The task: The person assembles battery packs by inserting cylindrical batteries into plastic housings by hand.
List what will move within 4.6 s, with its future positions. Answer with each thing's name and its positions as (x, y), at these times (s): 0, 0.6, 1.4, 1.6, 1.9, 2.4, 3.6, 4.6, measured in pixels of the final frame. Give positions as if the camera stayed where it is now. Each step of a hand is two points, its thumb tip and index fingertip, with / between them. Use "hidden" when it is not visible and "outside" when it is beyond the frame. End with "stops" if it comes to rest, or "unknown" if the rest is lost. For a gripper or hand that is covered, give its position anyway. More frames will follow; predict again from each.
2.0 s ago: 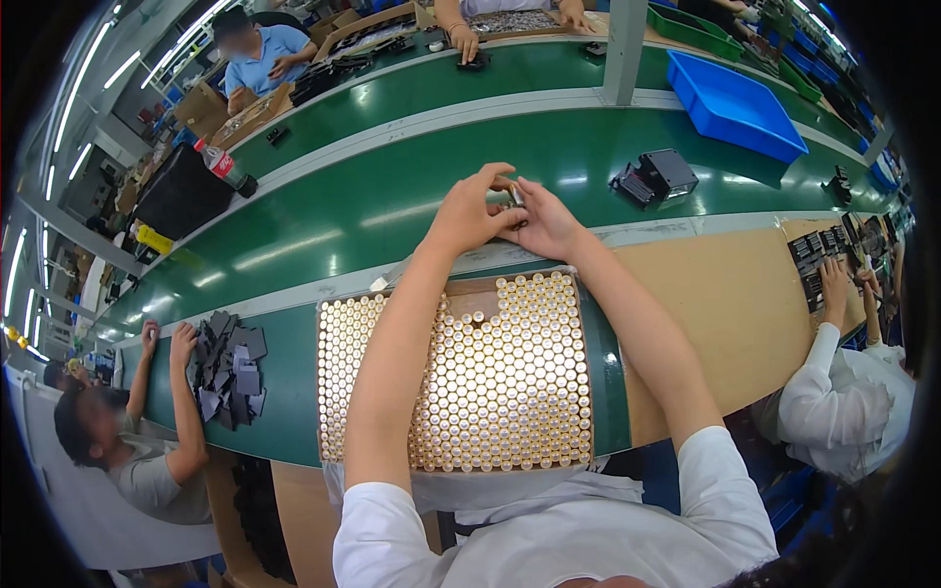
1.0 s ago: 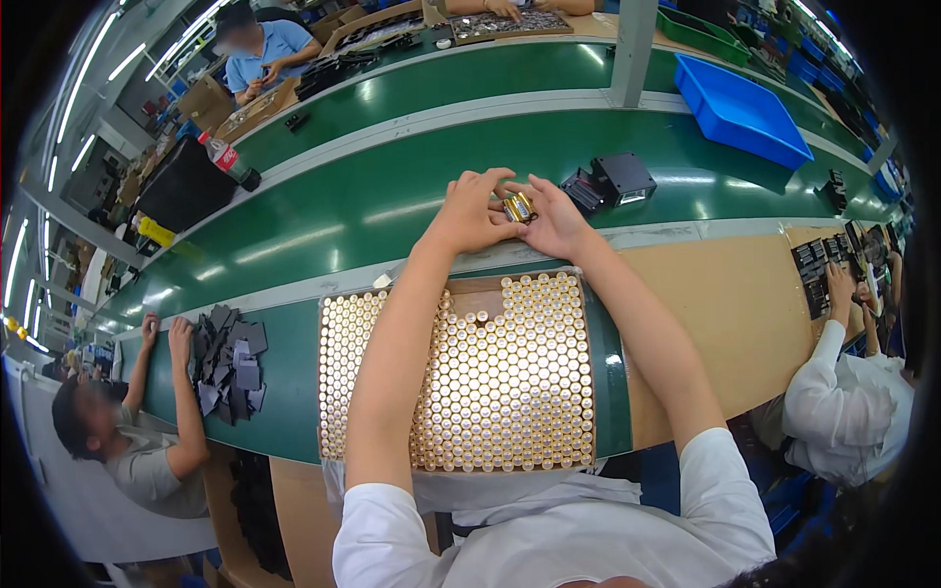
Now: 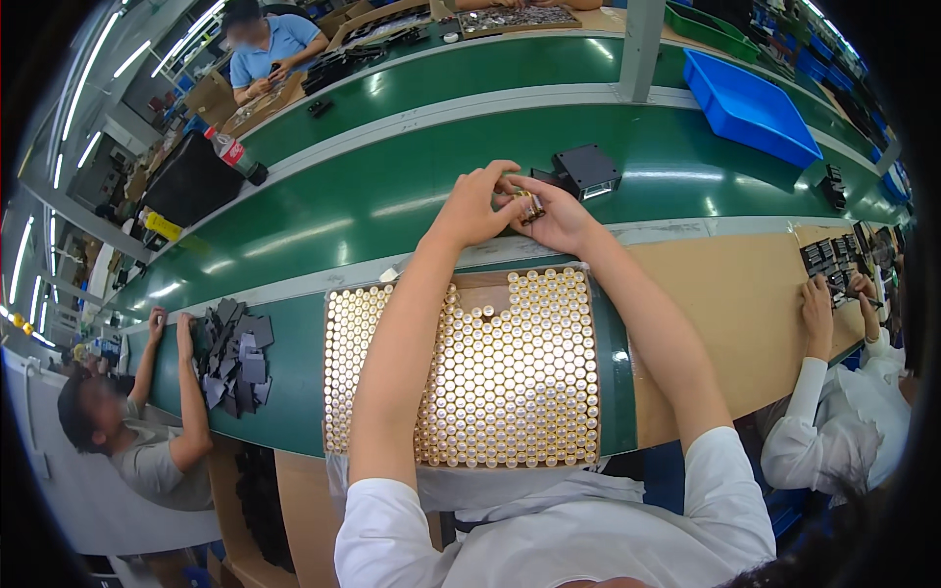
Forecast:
handful of gold cylindrical batteries: (528, 206) (551, 180) (520, 198) (536, 177) (528, 187) (541, 193) (536, 126) (531, 136)
black plastic battery housing: (545, 179) (511, 206) (496, 191) (489, 180) (477, 179) (467, 149) (529, 140) (502, 158)
stack of black plastic housings: (587, 171) (587, 171) (587, 171) (519, 166) (499, 174) (485, 163) (524, 184) (474, 197)
left hand: (519, 207)/(513, 171) (512, 216)/(518, 187) (495, 174)/(478, 143) (485, 171)/(465, 145) (486, 176)/(469, 153) (466, 155)/(454, 128) (509, 146)/(506, 133) (489, 146)/(476, 138)
right hand: (522, 178)/(503, 182) (533, 181)/(532, 187) (525, 204)/(533, 199) (525, 184)/(532, 190) (516, 184)/(520, 199) (525, 181)/(516, 181) (525, 125)/(527, 117) (510, 138)/(503, 133)

